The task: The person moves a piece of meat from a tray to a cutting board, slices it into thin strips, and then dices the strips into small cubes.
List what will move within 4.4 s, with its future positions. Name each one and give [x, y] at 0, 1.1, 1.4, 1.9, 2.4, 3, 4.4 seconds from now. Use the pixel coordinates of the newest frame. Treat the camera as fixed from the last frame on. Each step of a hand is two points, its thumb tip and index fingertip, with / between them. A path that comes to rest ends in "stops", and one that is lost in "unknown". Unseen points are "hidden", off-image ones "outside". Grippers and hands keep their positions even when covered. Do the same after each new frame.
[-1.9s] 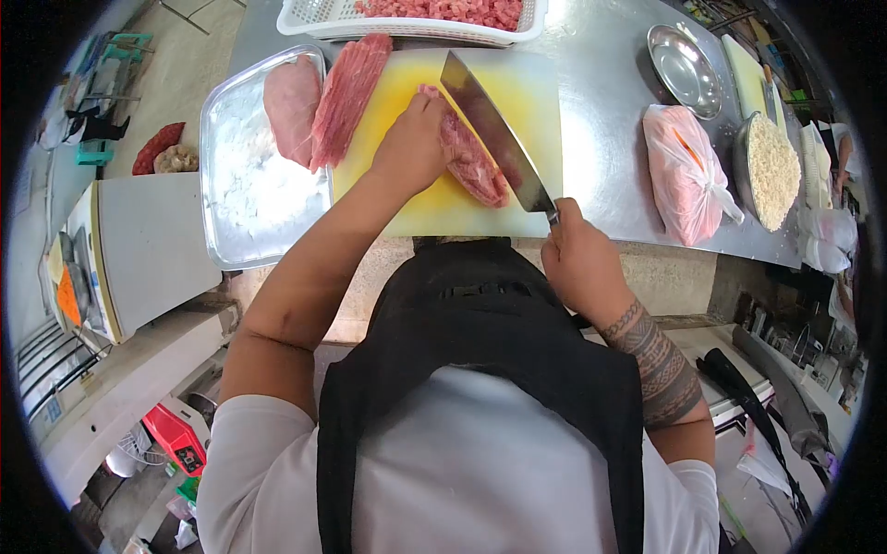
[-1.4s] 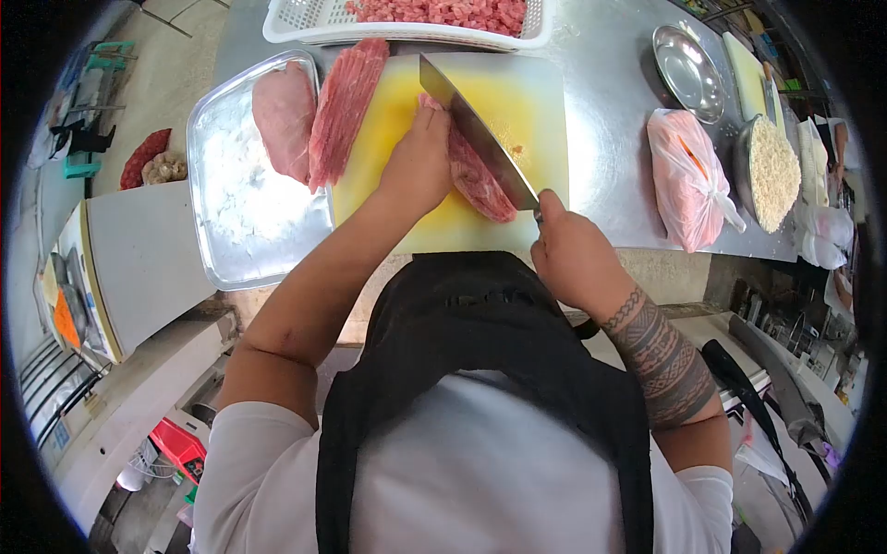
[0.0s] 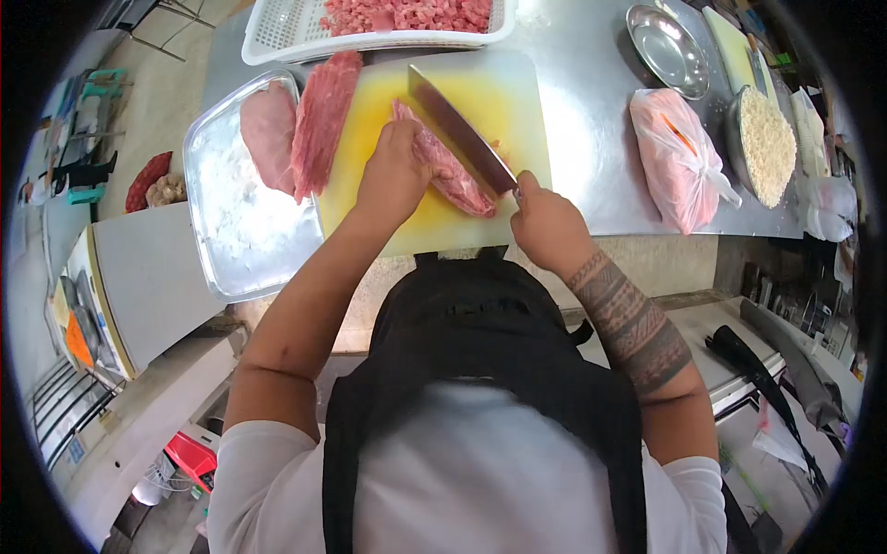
steel cleaver knife: [466, 136] [415, 119] [426, 133] [448, 149] [460, 160] [423, 127] [476, 154]
right hand: [521, 210]/[526, 192] [476, 190]/[474, 177] [491, 210]/[487, 196] [508, 219]/[507, 201] [535, 256]/[538, 240] [483, 207]/[483, 192] [538, 241]/[540, 223]

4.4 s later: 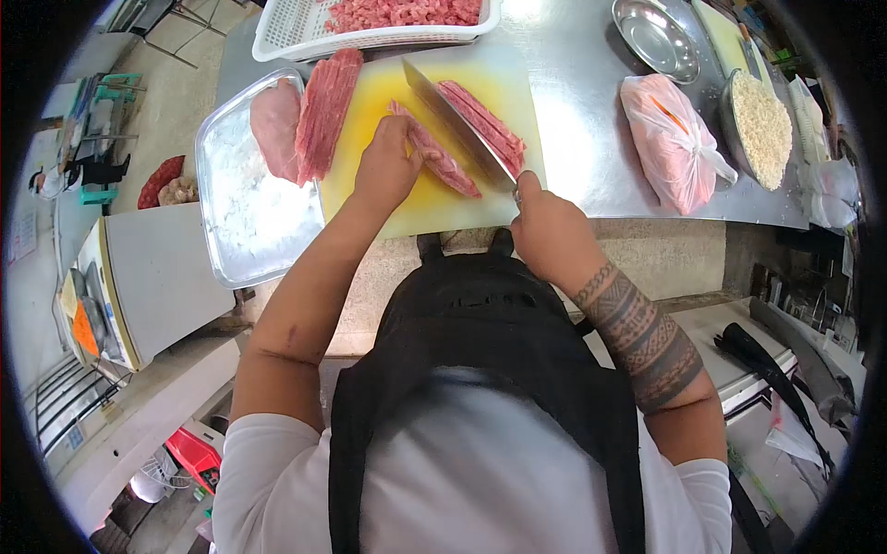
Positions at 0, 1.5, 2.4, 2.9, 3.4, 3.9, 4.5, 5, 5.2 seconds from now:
steel cleaver knife: [464, 132] [434, 144] [454, 109] [542, 117] [547, 128] [505, 135] [439, 140] [458, 161] [437, 143]
raw pork piece (bunch of strips): [441, 151] [443, 147] [445, 142] [468, 136] [467, 136] [449, 139] stops
left hand: [434, 151]/[414, 125] [427, 155]/[411, 127] [432, 153]/[408, 129] [504, 213]/[515, 197] [518, 147]/[534, 131] [430, 152]/[413, 130] [421, 157]/[412, 123] stops
right hand: [528, 213]/[529, 196] [489, 214]/[489, 205] [500, 181]/[510, 161] [579, 195]/[586, 182] [572, 203]/[583, 194] [562, 230]/[565, 205] [508, 235]/[509, 214] [522, 256]/[522, 235] [504, 234]/[507, 214]

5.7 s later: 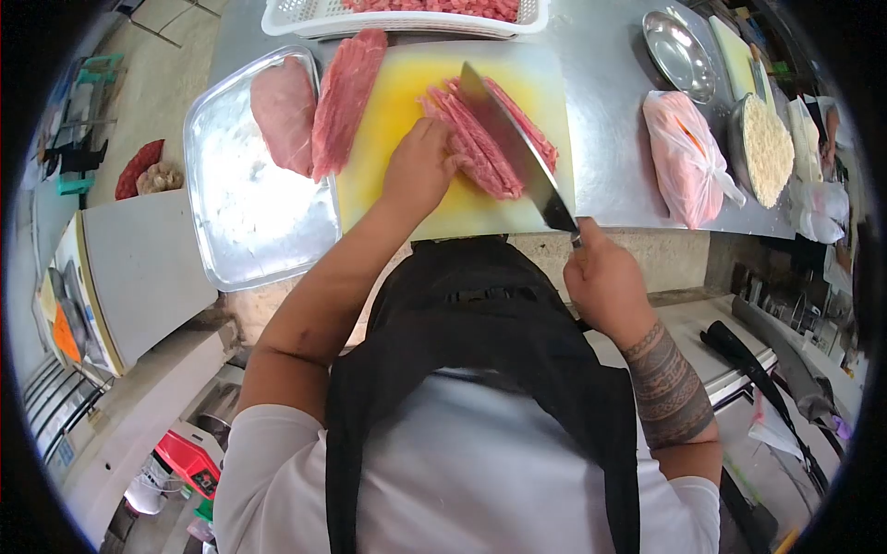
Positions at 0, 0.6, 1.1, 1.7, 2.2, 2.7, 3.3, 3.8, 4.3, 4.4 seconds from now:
steel cleaver knife: [520, 151] [499, 165] [453, 123] [446, 119] [483, 132] [568, 100] [493, 173] [486, 159] stops
raw pork piece (bunch of strips): [481, 141] [478, 139] [481, 134] [488, 134] [492, 135] [498, 139] stops
left hand: [463, 161]/[449, 129] [448, 157]/[446, 125] [447, 159]/[446, 131] [451, 155]/[447, 134] [464, 157]/[443, 128] [453, 157]/[466, 147] [455, 173]/[426, 162] [458, 151]/[448, 157] [429, 162]/[417, 154] [415, 161]/[395, 141]
right hand: [575, 259]/[580, 235] [561, 265]/[561, 243] [508, 214]/[510, 195] [500, 195]/[498, 184] [538, 204]/[542, 188] [594, 205]/[601, 190] [540, 254]/[549, 238] [540, 234]/[543, 217] [535, 233]/[539, 212] [534, 234]/[538, 212]

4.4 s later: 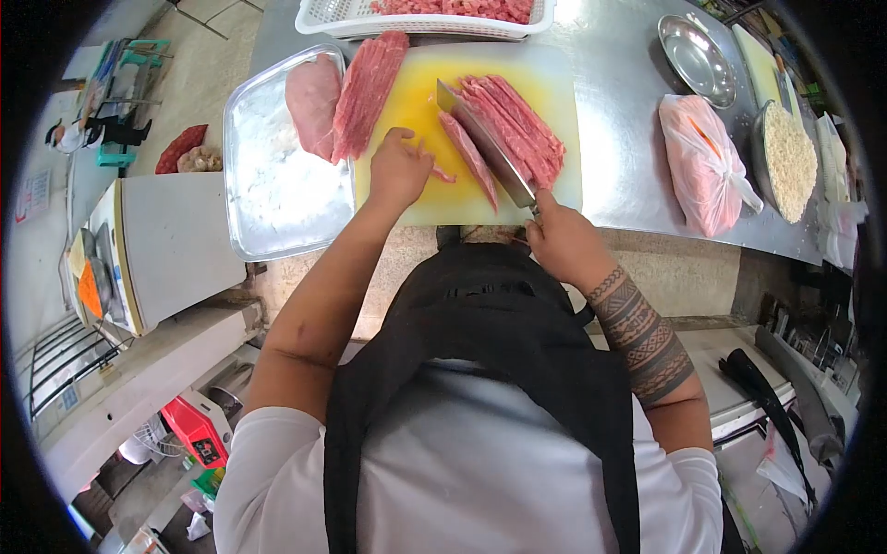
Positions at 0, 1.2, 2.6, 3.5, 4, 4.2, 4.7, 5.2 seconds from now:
steel cleaver knife: [488, 147] [473, 127] [451, 141] [518, 128] [535, 122] [542, 121] [547, 120] [550, 120]
left hand: [426, 151]/[409, 132] [462, 144]/[452, 127] [426, 129]/[415, 111] [428, 126]/[407, 112] [471, 131]/[461, 128] [433, 95]/[424, 96] [444, 104]/[440, 103] [478, 116]/[471, 107]
right hand: [534, 224]/[540, 203] [518, 204]/[528, 189] [507, 218]/[505, 207] [551, 227]/[559, 209] [576, 205]/[578, 193] [583, 201]/[588, 190] [587, 198]/[593, 188] [588, 194]/[593, 184]

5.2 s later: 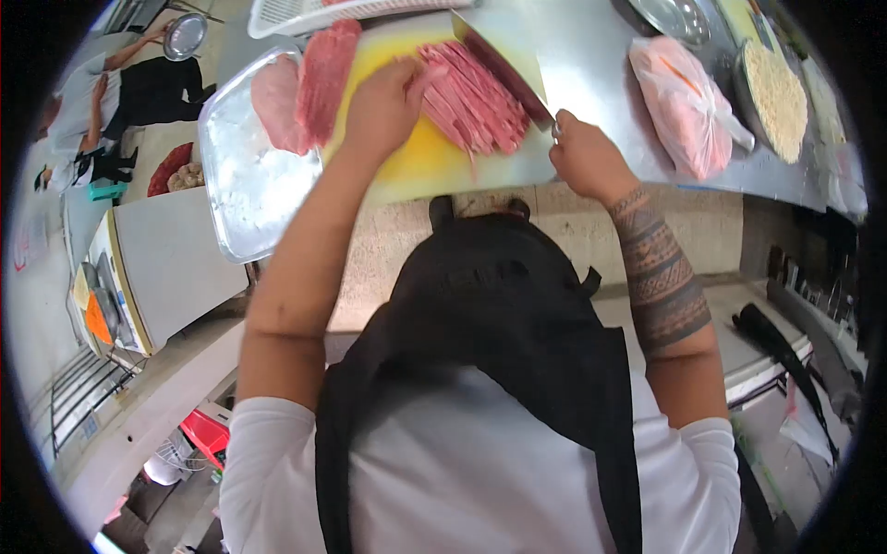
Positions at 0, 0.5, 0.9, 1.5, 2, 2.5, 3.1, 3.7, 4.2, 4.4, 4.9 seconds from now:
steel cleaver knife: [506, 76] [563, 110] [577, 145] [561, 118] [559, 120] [556, 118] [530, 119] [502, 86] [481, 92] [489, 91] [487, 87]
raw pork piece (bunch of strips): [468, 98] [470, 102] [459, 109] [404, 103] [396, 122] [411, 108] [409, 112] [410, 120] [409, 117] [405, 124] [405, 113]
left hand: [427, 82]/[420, 75] [419, 129]/[500, 86] [450, 132]/[482, 80] [464, 137]/[472, 104] [391, 63]/[403, 66] [431, 152]/[408, 85] [426, 147]/[396, 83] [412, 168]/[394, 98] [444, 150]/[399, 95] [457, 122]/[409, 76] [458, 91]/[442, 75]
right hand: [558, 145]/[563, 134] [588, 187]/[598, 181] [573, 237]/[581, 233] [552, 203]/[567, 204] [545, 202]/[562, 202] [549, 196]/[565, 196] [537, 197]/[552, 192] [533, 176]/[549, 165] [529, 172]/[539, 161] [532, 163]/[540, 146] [534, 158]/[541, 144]

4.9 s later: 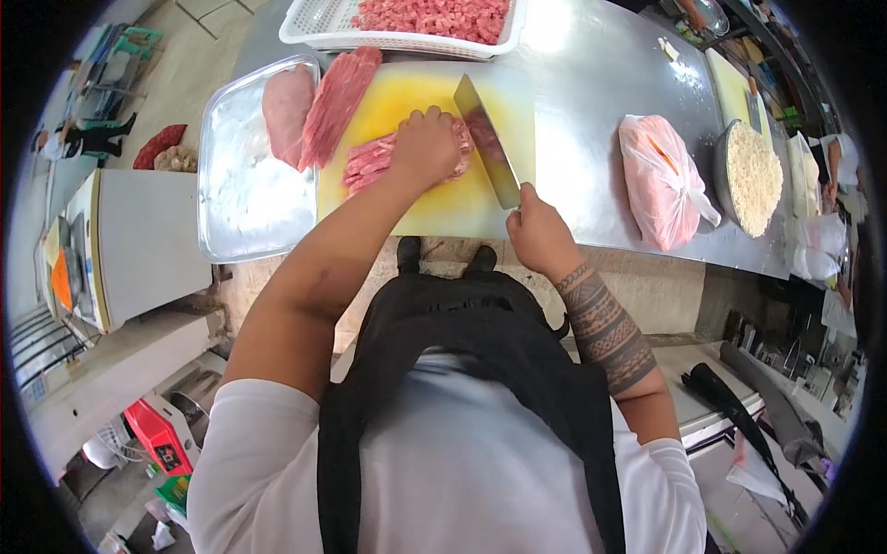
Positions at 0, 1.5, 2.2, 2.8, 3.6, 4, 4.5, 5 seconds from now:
steel cleaver knife: [486, 144] [467, 144] [463, 160] [454, 123] [520, 134] stops
raw pork piece (bunch of strips): [407, 154] [403, 154] [421, 180] [421, 180] [421, 180] [404, 172] [399, 169] [405, 172]
left hand: [459, 141]/[447, 123] [451, 148]/[446, 131] [491, 126]/[491, 120] [516, 167]/[514, 154] [480, 187]/[485, 178] [415, 133]/[414, 129] [461, 216]/[470, 207] [418, 133]/[414, 121]
right hand: [516, 216]/[525, 204] [478, 218]/[491, 208] [470, 209]/[473, 201] [463, 209]/[467, 200] [534, 204]/[544, 199] stops

